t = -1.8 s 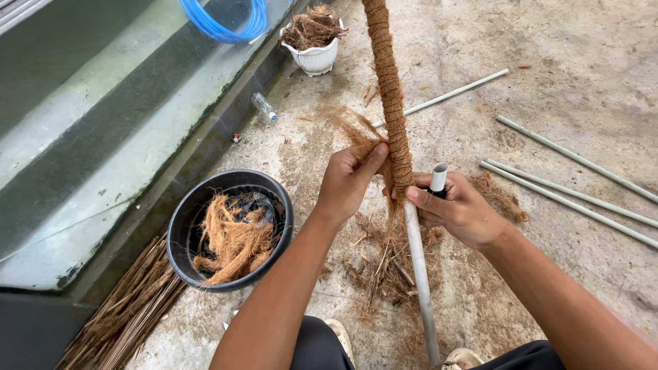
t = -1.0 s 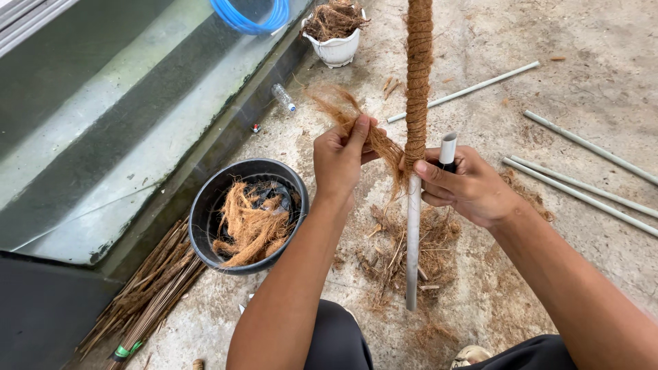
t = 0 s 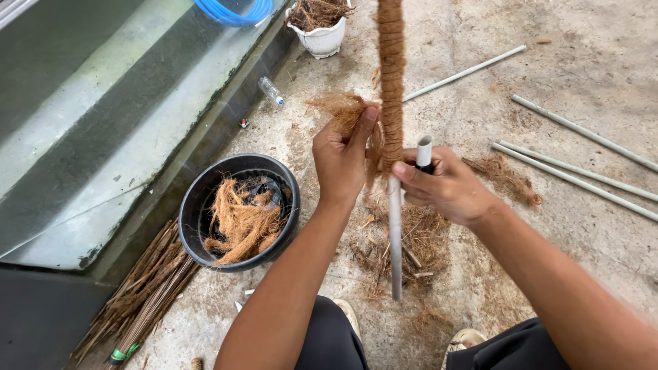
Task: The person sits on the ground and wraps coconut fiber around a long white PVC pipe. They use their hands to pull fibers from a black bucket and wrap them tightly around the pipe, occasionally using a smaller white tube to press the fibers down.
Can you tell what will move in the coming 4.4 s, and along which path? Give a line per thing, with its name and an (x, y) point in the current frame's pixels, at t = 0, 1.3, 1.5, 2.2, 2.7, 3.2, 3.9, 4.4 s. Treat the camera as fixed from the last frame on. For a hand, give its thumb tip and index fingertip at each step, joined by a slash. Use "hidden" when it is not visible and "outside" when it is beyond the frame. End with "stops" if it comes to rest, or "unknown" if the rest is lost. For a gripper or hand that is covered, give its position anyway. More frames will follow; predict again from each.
long white PVC pipe wrapped in coconut fiber: (392, 123) (369, 128) (360, 128) (405, 136) (503, 170) (503, 288) (474, 344) (462, 314)
short white tube with black thread: (424, 155) (402, 146) (394, 149) (441, 162) (530, 188) (519, 319) hidden hidden
long strand of coconut fiber: (358, 118) (325, 127) (319, 128) (253, 146) (254, 160) (306, 162) (342, 179) (336, 200)
left hand: (373, 117)/(376, 115) (325, 115)/(324, 118) (314, 123)/(311, 118) (252, 137)/(258, 137) (252, 146)/(252, 149) (300, 141)/(306, 141) outside (355, 199)/(354, 202)
right hand: (392, 172)/(401, 190) (375, 167)/(390, 184) (369, 172)/(386, 187) (414, 180)/(401, 188) (502, 197)/(488, 197) (501, 318)/(511, 339) outside outside

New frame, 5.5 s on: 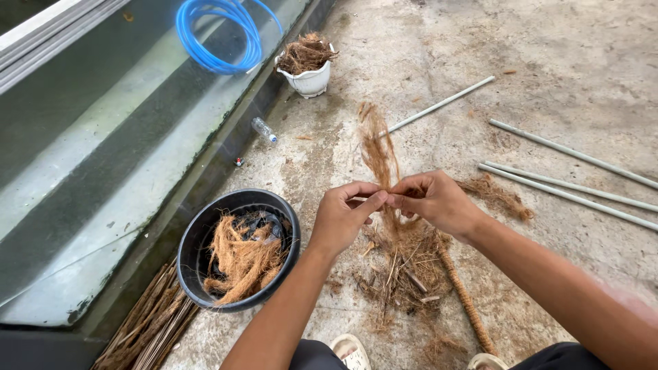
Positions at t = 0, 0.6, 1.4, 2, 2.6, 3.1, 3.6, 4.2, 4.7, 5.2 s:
long strand of coconut fiber: (381, 166) (417, 177) (195, 215) (206, 240) hidden hidden hidden hidden hidden hidden
tuft of coconut fiber: hidden hidden hidden (239, 272) (319, 129) (393, 149) (392, 169) (388, 173) (385, 162) (384, 166)
left hand: (385, 194)/(385, 193) (400, 202)/(398, 196) (192, 235)/(177, 219) (236, 285)/(225, 294) (321, 154)/(311, 140) (391, 153)/(386, 154) (392, 176)/(394, 175) (385, 174)/(384, 177) (378, 170)/(378, 174) (385, 174)/(387, 176)
right hand: (393, 205)/(388, 207) (407, 207)/(400, 205) (437, 219)/(431, 211) (417, 226)/(414, 217) (350, 163)/(353, 153) (409, 162)/(399, 165) (406, 173)/(402, 175) stops

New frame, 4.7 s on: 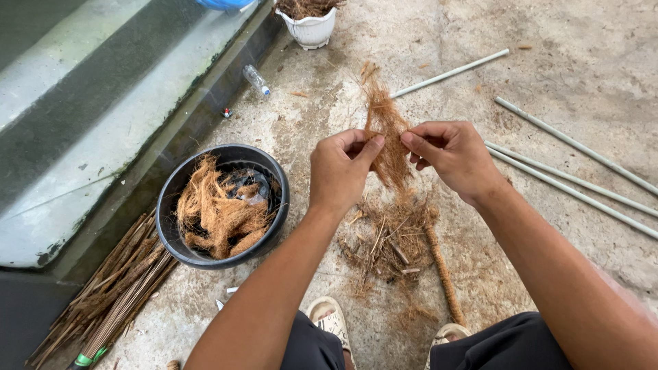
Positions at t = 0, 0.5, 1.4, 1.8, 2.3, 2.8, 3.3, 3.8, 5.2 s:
tuft of coconut fiber: (388, 136) (386, 140) (394, 137) (395, 124) (397, 125) (393, 131) (399, 145) (410, 157) (393, 169)
left hand: (379, 144)/(379, 148) (387, 149)/(387, 151) (389, 146)/(389, 147) (389, 152)/(393, 155) (398, 149)/(386, 146) (389, 148)/(385, 146) (401, 159)/(397, 174) (415, 167)/(408, 185) (395, 173)/(397, 188)
right hand: (404, 142)/(399, 148) (405, 147)/(402, 150) (411, 141)/(410, 148) (404, 144)/(403, 150) (406, 146)/(404, 150) (403, 147)/(403, 156) (405, 145)/(404, 160) (413, 142)/(409, 148) (495, 102)/(486, 116)

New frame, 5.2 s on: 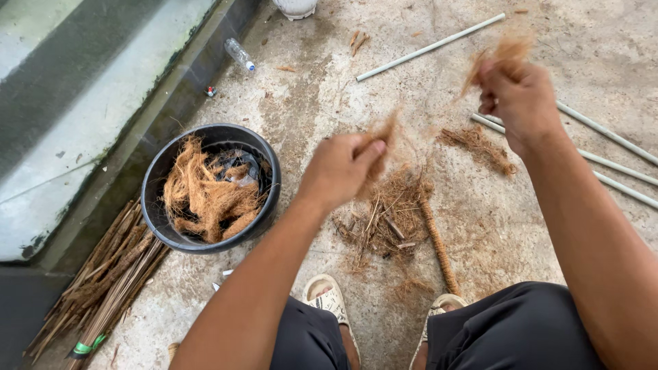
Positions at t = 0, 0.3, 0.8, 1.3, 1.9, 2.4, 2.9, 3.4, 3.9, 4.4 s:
tuft of coconut fiber: (378, 146) (319, 120) (164, 102) (212, 95) (349, 100) (355, 101) (362, 105) (372, 84) (371, 89) (395, 105)
small clump of coconut fiber: (501, 59) (436, 170) (276, 132) hidden hidden hidden hidden hidden hidden hidden
left hand: (381, 151)/(383, 166) (324, 128)/(326, 132) (174, 94)/(152, 79) (219, 94)/(209, 73) (341, 113)/(336, 112) (351, 110)/(351, 115) (356, 105)/(356, 112) (371, 121)/(343, 100) (357, 125)/(360, 133) (364, 118)/(361, 115)
right hand: (483, 70)/(474, 87) (442, 179)/(457, 181) (272, 156)/(291, 159) (263, 124)/(265, 102) (370, 111)/(365, 114) (388, 105)/(384, 115) (383, 112)/(375, 117) (384, 107)/(378, 106) (386, 109)/(381, 112) (380, 115)/(375, 117)

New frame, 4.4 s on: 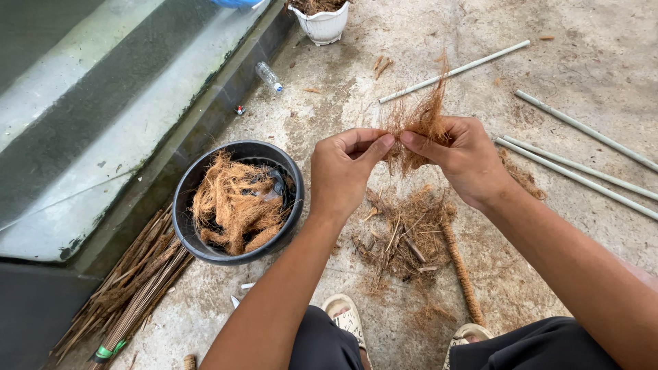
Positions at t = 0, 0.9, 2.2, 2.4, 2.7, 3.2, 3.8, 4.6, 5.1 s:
tuft of coconut fiber: (419, 132) (405, 182) (384, 147) (386, 150) (394, 173) (397, 204) (402, 192) (398, 137) (396, 157)
left hand: (390, 143)/(386, 139) (402, 159)/(414, 135) (385, 142)/(390, 138) (381, 141)/(387, 144) (402, 162)/(409, 163) (402, 194)/(384, 212) (402, 195)/(402, 205) (404, 151)/(390, 176) (396, 152)/(408, 145)
right hand: (405, 141)/(400, 142) (393, 185)/(410, 195) (402, 144)/(395, 147) (408, 142)/(400, 149) (406, 152)/(405, 161) (403, 176)/(398, 183) (393, 171)/(387, 185) (406, 129)/(394, 138) (398, 152)/(384, 171)

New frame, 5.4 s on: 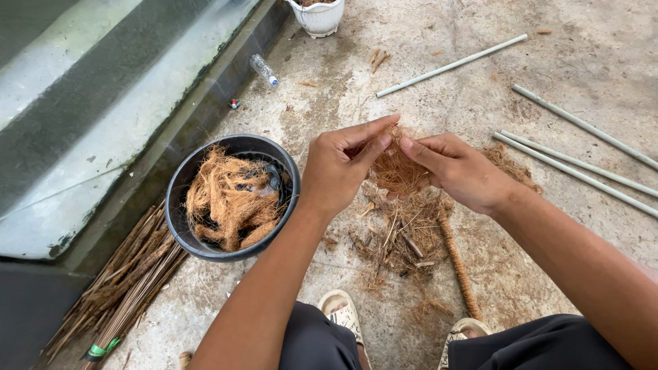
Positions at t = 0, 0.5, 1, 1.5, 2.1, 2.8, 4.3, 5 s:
tuft of coconut fiber: (399, 164) (398, 140) (405, 138) (416, 138) (422, 135) (383, 112) (386, 140) (393, 130)
left hand: (391, 142)/(397, 124) (402, 146)/(364, 91) (386, 147)/(385, 144) (391, 142)/(389, 143) (394, 139)/(394, 142) (380, 137)/(385, 141) (368, 131)/(369, 130) (386, 130)/(386, 132)
right hand: (399, 147)/(389, 179) (411, 133)/(389, 151) (409, 145)/(396, 148) (411, 138)/(401, 137) (417, 139)/(411, 141) (418, 135)/(411, 104) (428, 123)/(415, 115) (414, 137)/(408, 158)

